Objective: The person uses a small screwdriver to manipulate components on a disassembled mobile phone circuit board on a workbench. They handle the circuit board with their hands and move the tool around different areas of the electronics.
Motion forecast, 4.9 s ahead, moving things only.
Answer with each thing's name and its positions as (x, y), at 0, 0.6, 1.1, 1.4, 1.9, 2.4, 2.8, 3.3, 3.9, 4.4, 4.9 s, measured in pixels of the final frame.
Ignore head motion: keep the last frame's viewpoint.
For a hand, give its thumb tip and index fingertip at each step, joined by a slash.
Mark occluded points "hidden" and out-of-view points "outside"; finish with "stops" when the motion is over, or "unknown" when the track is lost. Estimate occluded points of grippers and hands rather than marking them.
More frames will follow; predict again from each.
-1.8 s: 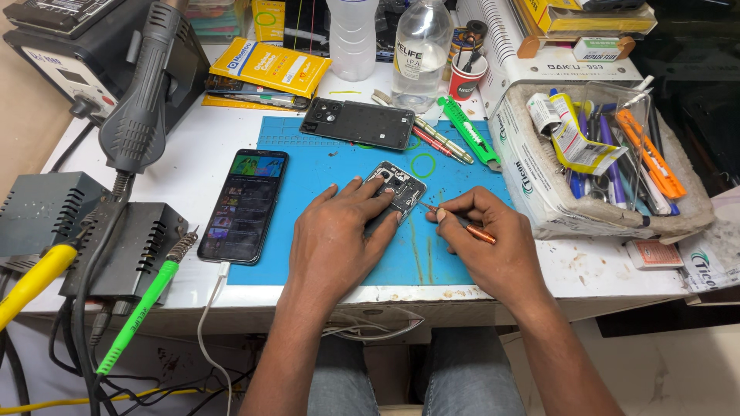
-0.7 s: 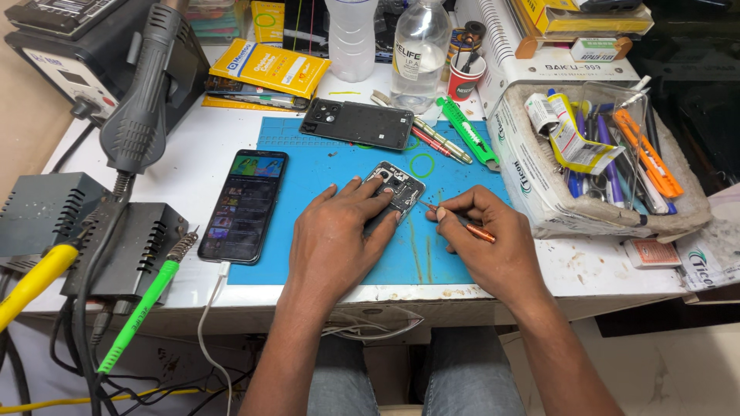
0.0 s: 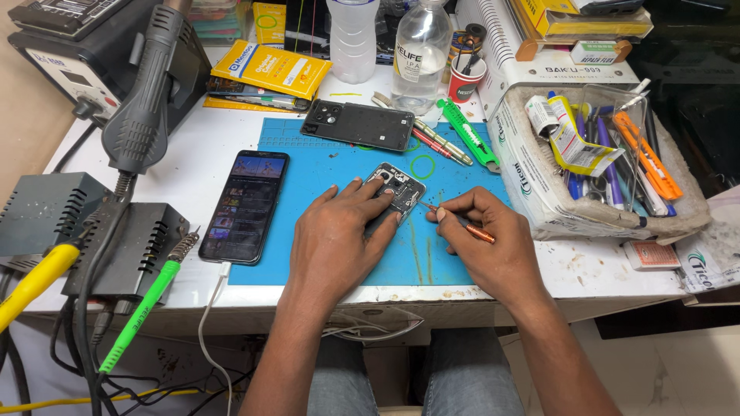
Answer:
left hand: (397, 218)/(389, 194) (397, 218)/(389, 195) (397, 219)/(390, 194) (396, 218)/(389, 194) (396, 219)/(389, 194) (395, 219)/(388, 194) (395, 219)/(388, 194) (396, 218)/(388, 193) (395, 217)/(387, 194) (395, 218)/(388, 193) (394, 217)/(375, 171)

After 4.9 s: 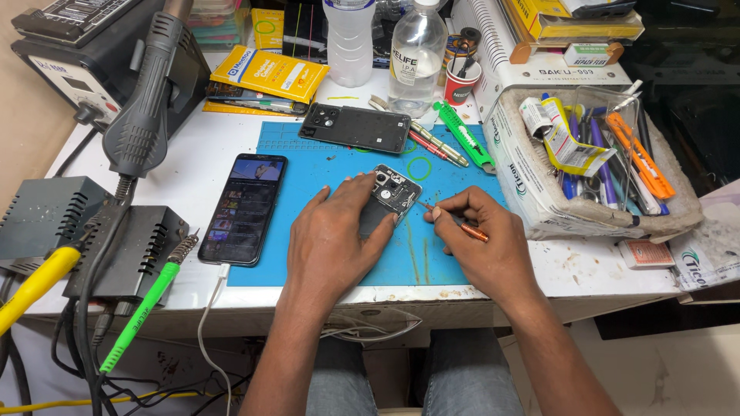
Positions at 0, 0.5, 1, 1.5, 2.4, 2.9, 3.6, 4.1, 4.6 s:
small copper-handled screwdriver: (464, 226) (468, 222) (446, 220) (453, 216) (491, 220) (499, 222) (475, 224) (468, 228) (462, 230)
left hand: (391, 219)/(372, 174) (391, 219)/(366, 172) (391, 219)/(367, 172) (391, 218)/(367, 172) (390, 236)/(363, 146) (368, 191)/(355, 155) (279, 84)/(319, 78) (394, 191)/(378, 163) (407, 209)/(380, 170)
right hand: (438, 213)/(439, 214) (441, 208)/(441, 199) (419, 209)/(423, 197) (434, 206)/(438, 191) (464, 211)/(465, 195) (462, 205)/(461, 198) (459, 205)/(441, 203) (441, 220)/(439, 209) (435, 222)/(437, 221)

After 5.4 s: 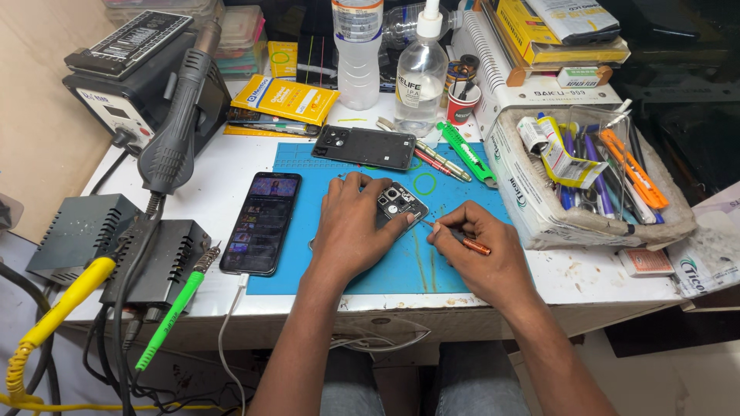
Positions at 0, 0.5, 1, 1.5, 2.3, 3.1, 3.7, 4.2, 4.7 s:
small copper-handled screwdriver: (464, 240) (464, 241) (464, 241) (462, 241) (465, 239) (464, 240) (391, 282) (441, 264) (463, 245)
left hand: (412, 221)/(387, 185) (411, 222)/(386, 185) (411, 221)/(386, 186) (412, 222)/(386, 186) (412, 221)/(386, 185) (412, 221)/(385, 186) (343, 270)/(318, 234) (388, 249)/(365, 216) (411, 229)/(387, 192)
right hand: (437, 231)/(440, 234) (436, 230)/(438, 233) (435, 229)/(439, 232) (437, 230)/(439, 233) (438, 229)/(442, 232) (436, 229)/(439, 231) (367, 278)/(374, 278) (415, 258)/(416, 257) (439, 237)/(441, 239)

